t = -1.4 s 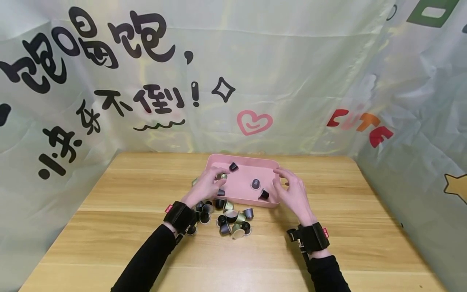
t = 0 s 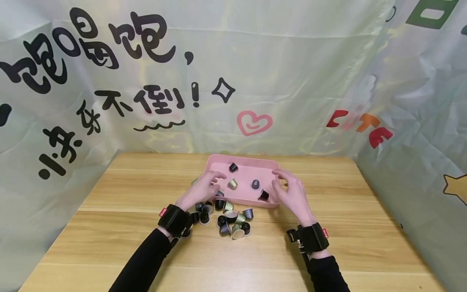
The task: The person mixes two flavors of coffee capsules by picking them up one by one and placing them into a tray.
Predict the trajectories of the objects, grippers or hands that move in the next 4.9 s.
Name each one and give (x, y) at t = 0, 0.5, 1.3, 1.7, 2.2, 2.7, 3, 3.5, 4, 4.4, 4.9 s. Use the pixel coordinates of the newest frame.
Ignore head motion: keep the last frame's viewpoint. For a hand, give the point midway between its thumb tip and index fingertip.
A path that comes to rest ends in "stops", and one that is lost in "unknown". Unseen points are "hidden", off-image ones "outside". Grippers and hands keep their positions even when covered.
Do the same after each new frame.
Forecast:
left hand: (226, 183) (216, 186) (211, 190) stops
right hand: (277, 177) (266, 190) (241, 211) (233, 218) (231, 221) stops

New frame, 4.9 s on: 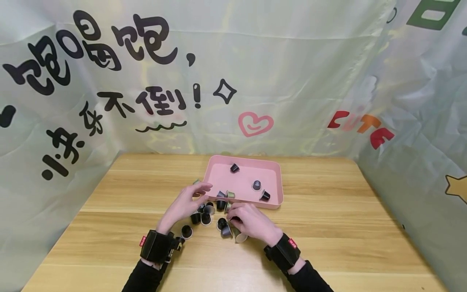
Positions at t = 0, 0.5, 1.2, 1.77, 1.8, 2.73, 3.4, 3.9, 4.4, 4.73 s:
black coffee capsule: (236, 220) (236, 216) (243, 203) (256, 192) (257, 192) (251, 197) stops
left hand: (214, 193) (213, 193) (213, 193) (219, 197) (220, 197) (232, 211) (238, 229) (240, 234) (238, 235) (235, 233)
right hand: (233, 223) (232, 219) (239, 203) (255, 192) (255, 191) (263, 186) (261, 188) stops

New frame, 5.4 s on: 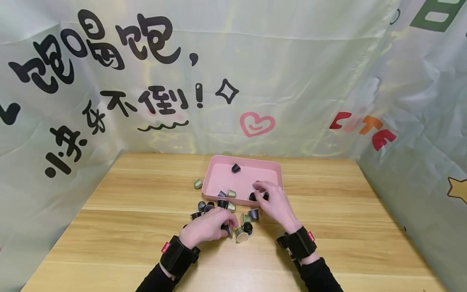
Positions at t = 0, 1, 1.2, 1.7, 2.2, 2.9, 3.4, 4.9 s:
blue-gray coffee capsule: (227, 229) (228, 228) (228, 228) (226, 226) (228, 215) (214, 190) (213, 183) (211, 191)
left hand: (235, 233) (237, 233) (237, 234) (236, 231) (241, 219) (225, 192) (222, 186) (204, 188)
right hand: (258, 190) (254, 195) (253, 195) (254, 195) (257, 192) (257, 191) (257, 192) (258, 219)

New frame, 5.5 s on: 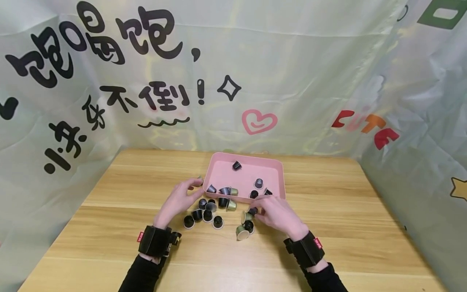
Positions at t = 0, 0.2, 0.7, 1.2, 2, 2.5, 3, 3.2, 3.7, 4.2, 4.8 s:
blue-gray coffee capsule: (253, 211) (253, 210) (254, 211) (257, 214) (260, 212) (262, 206) (269, 190) (271, 188) (277, 187) stops
right hand: (256, 214) (255, 214) (256, 215) (259, 217) (261, 217) (260, 209) (267, 193) (270, 190) (276, 188) (280, 187) (279, 186)

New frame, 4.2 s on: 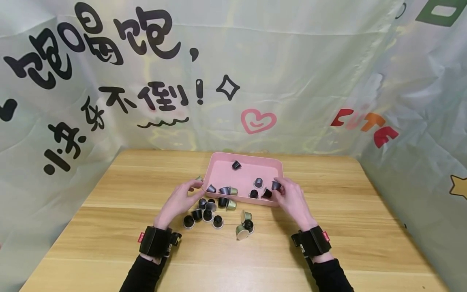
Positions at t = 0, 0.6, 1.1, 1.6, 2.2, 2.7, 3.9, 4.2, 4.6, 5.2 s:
green coffee capsule: (199, 178) (199, 178) (199, 178) (199, 178) (200, 181) (196, 183) (216, 174) (243, 192) stops
left hand: (207, 188) (203, 187) (199, 185) (200, 181) (205, 183) (202, 187) (222, 180) (220, 180) (216, 183) (209, 189)

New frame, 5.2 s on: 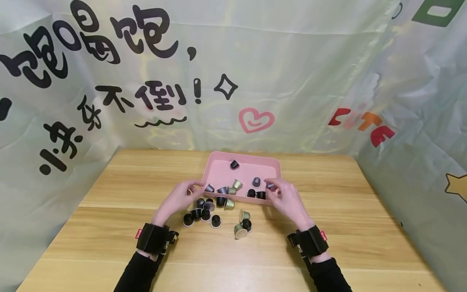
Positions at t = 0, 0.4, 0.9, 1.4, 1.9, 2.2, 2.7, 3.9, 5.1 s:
right hand: (270, 187) (268, 188) (263, 193) (254, 201) (246, 215) (246, 220) (245, 223) (247, 219) (248, 214)

